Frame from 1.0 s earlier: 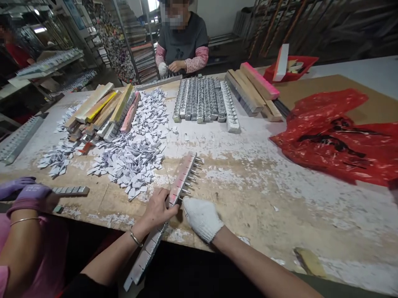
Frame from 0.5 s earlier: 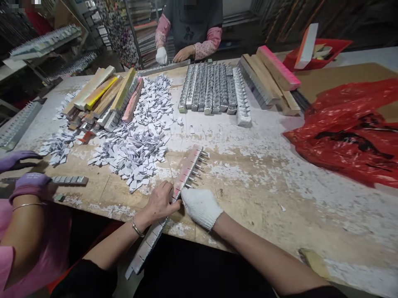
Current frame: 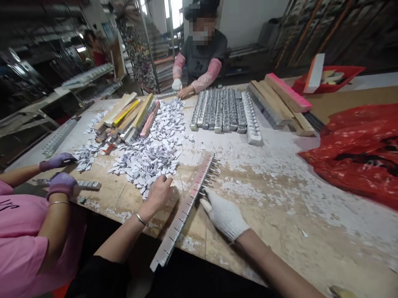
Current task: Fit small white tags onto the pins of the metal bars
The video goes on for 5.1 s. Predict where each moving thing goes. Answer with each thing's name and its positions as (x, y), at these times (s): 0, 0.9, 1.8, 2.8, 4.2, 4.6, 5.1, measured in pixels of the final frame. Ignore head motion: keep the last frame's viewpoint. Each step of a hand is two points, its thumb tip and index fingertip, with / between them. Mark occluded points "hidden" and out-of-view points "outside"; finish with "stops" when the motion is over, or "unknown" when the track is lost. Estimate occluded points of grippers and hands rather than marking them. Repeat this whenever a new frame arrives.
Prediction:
small white-handled tool: (205, 199) hidden (203, 205) (208, 204) (212, 245) (203, 208) (201, 208)
small white tag: hidden hidden hidden hidden (199, 236) (198, 200) hidden
left hand: (171, 190)/(173, 190) (197, 218)/(193, 224) (194, 207)/(187, 198) (156, 182)/(157, 181) (200, 232)/(192, 234) (193, 204)/(186, 194) (192, 204)/(188, 200)

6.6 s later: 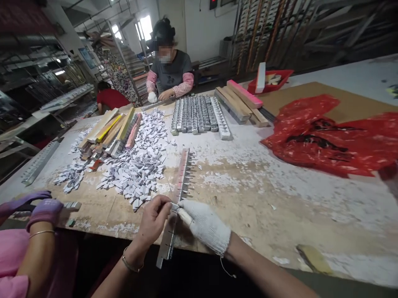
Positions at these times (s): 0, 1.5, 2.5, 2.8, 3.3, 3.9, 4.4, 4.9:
pink slotted bar with pins: (176, 199) (179, 198) (178, 191) stops
small white-handled tool: (184, 215) (187, 211) (190, 207) (181, 222) (199, 238) (194, 218) (186, 209) (192, 212)
small white tag: hidden hidden hidden (173, 214) (185, 229) (186, 210) hidden hidden
left hand: (171, 205)/(172, 210) (171, 198)/(173, 206) (143, 183)/(146, 185) (172, 209)/(169, 211) (183, 226)/(180, 233) (172, 205)/(173, 201) (170, 200)/(175, 206) (171, 200)/(174, 208)
right hand: (180, 210)/(176, 212) (194, 214)/(192, 217) (189, 209)/(183, 195) (176, 219)/(170, 214) (193, 230)/(194, 235) (192, 214)/(193, 220) (194, 212)/(190, 215) (192, 213)/(190, 215)

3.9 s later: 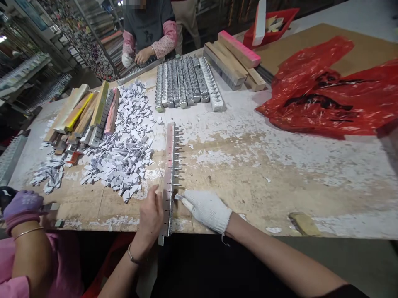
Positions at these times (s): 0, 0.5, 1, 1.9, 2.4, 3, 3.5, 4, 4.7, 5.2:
pink slotted bar with pins: (169, 178) (169, 177) (170, 177) (169, 177) (169, 177) (169, 177) (169, 175) (170, 175) (170, 167) (170, 167)
small white-handled tool: (187, 204) (179, 194) (185, 197) (199, 202) (186, 218) (199, 230) (184, 205) (186, 203) (188, 199) (184, 213)
small white tag: hidden hidden hidden hidden (175, 211) (185, 227) (177, 199) hidden hidden hidden
left hand: (162, 196)/(164, 190) (161, 189)/(166, 195) (161, 189)/(166, 197) (132, 189)/(136, 189) (173, 214)/(173, 216) (180, 223)/(178, 227) (173, 210)/(164, 197) (172, 210)/(168, 202) (133, 192)/(138, 192) (171, 209)/(171, 207)
right hand: (185, 201)/(186, 205) (187, 197)/(183, 199) (185, 198)/(183, 200) (197, 198)/(192, 194) (180, 218)/(178, 217) (189, 224)/(194, 233) (188, 209)/(187, 206) (181, 207)/(180, 207) (187, 199)/(185, 191) (179, 207)/(176, 213)

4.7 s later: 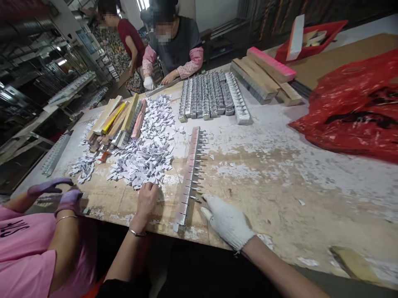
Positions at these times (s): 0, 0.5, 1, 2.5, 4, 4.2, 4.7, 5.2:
small white-handled tool: (206, 208) (202, 218) (214, 250) (212, 216) (206, 252) (199, 224) (192, 219) hidden
small white tag: hidden (190, 207) (199, 244) hidden hidden hidden hidden hidden
small white tag: hidden hidden hidden hidden (194, 241) (191, 215) hidden hidden
left hand: (152, 191)/(157, 192) (190, 211)/(189, 210) (195, 234)/(192, 238) (150, 195)/(151, 196) (190, 238)/(194, 242) (172, 204)/(175, 201) (179, 196)/(182, 201) (178, 197)/(181, 201)
right hand: (204, 207)/(203, 199) (197, 212)/(193, 217) (205, 241)/(205, 245) (209, 214)/(206, 205) (200, 241)/(199, 246) (202, 224)/(202, 226) (200, 224)/(196, 224) (190, 219)/(191, 221)

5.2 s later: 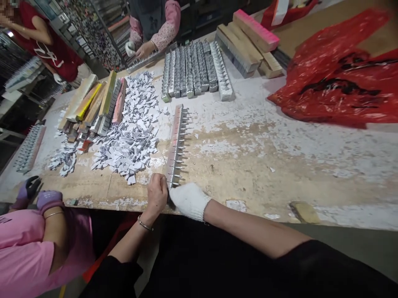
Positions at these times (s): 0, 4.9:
yellow-green slotted bar: (107, 97) (172, 178)
left hand: (163, 177)/(166, 181) (145, 229)/(149, 218)
right hand: (175, 196)/(176, 197) (214, 190)/(211, 181)

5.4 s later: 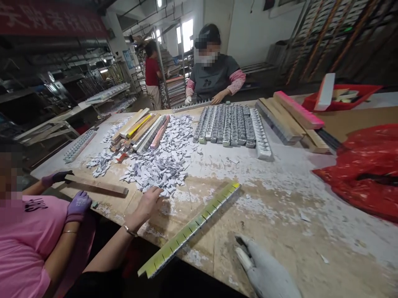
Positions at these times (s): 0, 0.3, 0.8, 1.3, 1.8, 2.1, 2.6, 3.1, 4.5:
yellow-green slotted bar: (196, 224) (196, 224) (196, 224) (196, 224) (196, 224) (193, 215) (184, 239) (191, 236) (196, 240)
small white-handled tool: (243, 254) (242, 253) (207, 221) (231, 256) (247, 242) (254, 210) (226, 216) (224, 211) (227, 249)
small white tag: hidden hidden (192, 211) (221, 242) (238, 230) (247, 200) (221, 204) hidden hidden
left hand: (160, 197)/(163, 196) (163, 191)/(164, 195) (187, 206)/(183, 206) (222, 240)/(212, 245) (239, 226)/(236, 235) (237, 195)/(230, 181) (214, 215)/(208, 211) (219, 213)/(213, 202) (214, 231)/(210, 235)
right hand: (241, 248)/(238, 238) (238, 245)/(237, 237) (208, 231)/(200, 211) (228, 247)/(222, 248) (246, 234)/(243, 243) (256, 205)/(252, 208) (229, 216)/(227, 216) (224, 208)/(223, 206) (222, 241)/(213, 234)

